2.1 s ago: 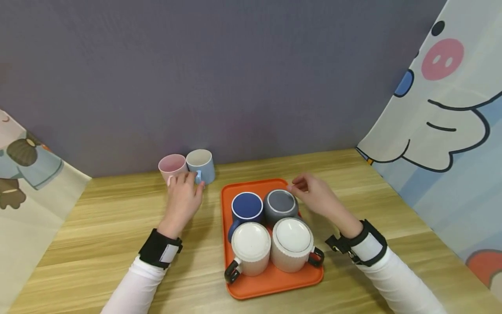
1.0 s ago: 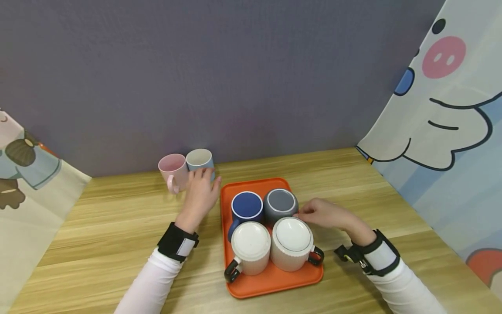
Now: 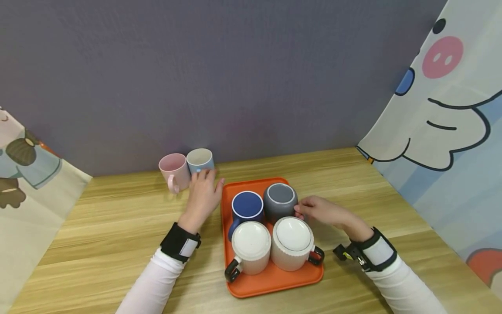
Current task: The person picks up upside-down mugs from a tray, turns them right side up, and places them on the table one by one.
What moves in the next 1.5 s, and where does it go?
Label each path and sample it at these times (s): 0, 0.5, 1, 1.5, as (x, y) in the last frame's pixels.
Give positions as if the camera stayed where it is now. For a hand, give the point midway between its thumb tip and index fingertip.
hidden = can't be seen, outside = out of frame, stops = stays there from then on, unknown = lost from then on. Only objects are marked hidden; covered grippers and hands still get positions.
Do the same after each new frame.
gray mug: (280, 201) (281, 198) (281, 192) (282, 183)
left hand: (221, 176) (223, 174) (222, 169) (226, 167)
right hand: (300, 216) (301, 208) (300, 200) (302, 190)

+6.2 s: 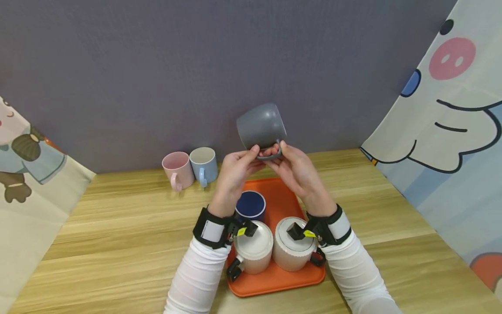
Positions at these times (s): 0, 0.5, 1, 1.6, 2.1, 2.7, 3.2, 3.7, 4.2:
gray mug: (261, 126) (263, 124) (262, 125) (262, 126) (262, 130) (259, 130) (259, 125) (244, 123) (237, 125)
left hand: (262, 149) (263, 147) (259, 147) (254, 145) (256, 145) (250, 143) (246, 141) (238, 140) (235, 141)
right hand: (280, 146) (280, 146) (276, 149) (270, 155) (267, 158) (264, 158) (265, 155) (270, 161) (287, 158)

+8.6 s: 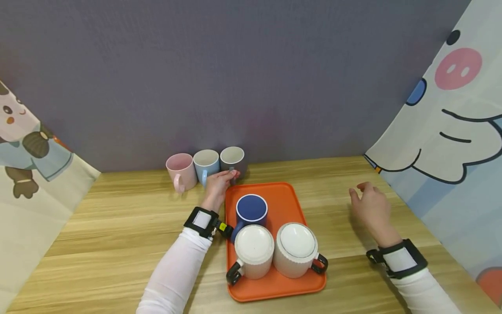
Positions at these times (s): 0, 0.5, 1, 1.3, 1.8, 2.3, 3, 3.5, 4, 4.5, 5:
left hand: (237, 171) (237, 172) (238, 172) (238, 172) (237, 174) (230, 175) (232, 183) (232, 196) (233, 210) (237, 227) (239, 232)
right hand: (361, 190) (368, 191) (373, 192) (380, 194) (381, 194) (378, 194) (365, 190) (358, 189) (348, 187) (339, 187) (335, 186)

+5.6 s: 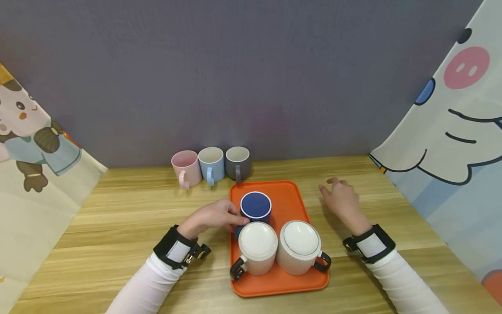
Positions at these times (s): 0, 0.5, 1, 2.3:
dark blue mug: (256, 210) (256, 209) (256, 207) (253, 176)
left hand: (247, 229) (245, 227) (243, 221) (243, 186)
right hand: (329, 185) (320, 185) (316, 182) (300, 170)

